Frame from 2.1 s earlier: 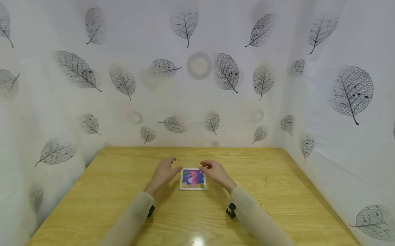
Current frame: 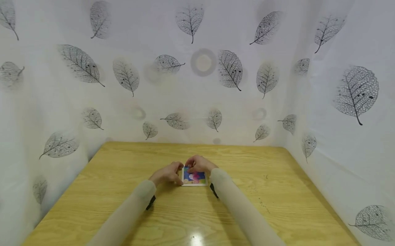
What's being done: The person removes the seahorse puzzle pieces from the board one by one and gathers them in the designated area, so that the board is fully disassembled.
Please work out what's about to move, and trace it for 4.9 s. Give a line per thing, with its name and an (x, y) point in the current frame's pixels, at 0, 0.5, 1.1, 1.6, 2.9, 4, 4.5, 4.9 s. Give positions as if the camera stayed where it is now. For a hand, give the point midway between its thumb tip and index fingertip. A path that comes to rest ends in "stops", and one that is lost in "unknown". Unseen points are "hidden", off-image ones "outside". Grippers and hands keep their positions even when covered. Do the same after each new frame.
right hand: (186, 170) (187, 171) (187, 171) (187, 170) (186, 167) (187, 168) (189, 166) (191, 163)

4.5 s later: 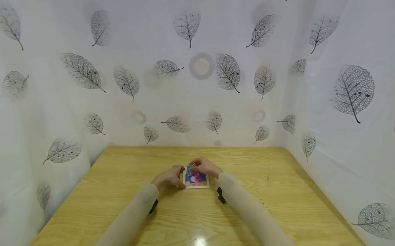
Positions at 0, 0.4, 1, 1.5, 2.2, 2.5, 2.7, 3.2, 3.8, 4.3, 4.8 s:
blue-green corner puzzle piece: (189, 169) (193, 167) (198, 167) (204, 166) (208, 166) (210, 166) (212, 166) stops
right hand: (189, 168) (192, 165) (198, 166) (204, 164) (208, 165) (210, 165) (212, 165) stops

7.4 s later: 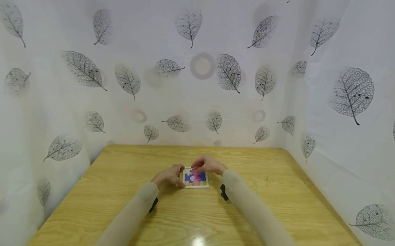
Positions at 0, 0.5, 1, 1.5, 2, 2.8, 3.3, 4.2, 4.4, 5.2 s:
pink seahorse head puzzle piece: (196, 171) (195, 170) (195, 170) (195, 169) (195, 169) (194, 170) (194, 168) (203, 166) (205, 165) (216, 164)
right hand: (194, 170) (192, 172) (191, 173) (191, 173) (191, 173) (192, 170) (192, 168) (202, 165) (205, 164) (217, 162)

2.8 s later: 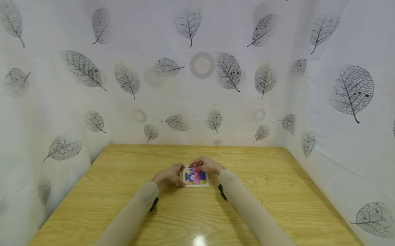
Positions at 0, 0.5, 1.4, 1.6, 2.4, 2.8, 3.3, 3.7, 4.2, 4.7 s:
pink seahorse head puzzle piece: (194, 169) (194, 167) (203, 165) (205, 164) (216, 163) (222, 163) (224, 164) stops
right hand: (192, 169) (192, 167) (202, 164) (205, 163) (217, 161) (222, 163) (225, 165) stops

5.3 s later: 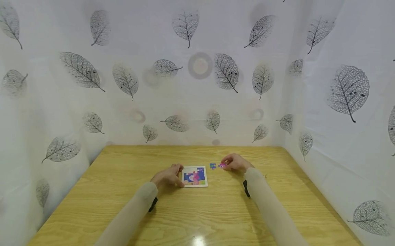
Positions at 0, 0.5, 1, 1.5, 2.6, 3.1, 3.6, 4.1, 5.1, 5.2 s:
dark blue corner puzzle piece: (201, 170) (201, 170) (201, 170) (201, 171) (201, 170) (201, 169) (200, 167) (205, 166) (222, 162) (224, 162)
right hand: (223, 166) (220, 164) (203, 168) (200, 173) (199, 174) (197, 171) (198, 167) (203, 165) (222, 163) (224, 162)

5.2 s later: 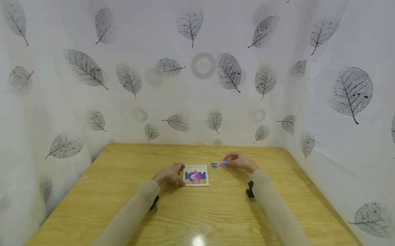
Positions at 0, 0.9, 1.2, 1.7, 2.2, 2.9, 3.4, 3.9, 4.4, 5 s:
dark blue corner puzzle piece: (226, 162) (236, 165) stops
right hand: (225, 162) (236, 163) (236, 164) (235, 164) (234, 166) (234, 165) (214, 167) (194, 172) (191, 170) (190, 174)

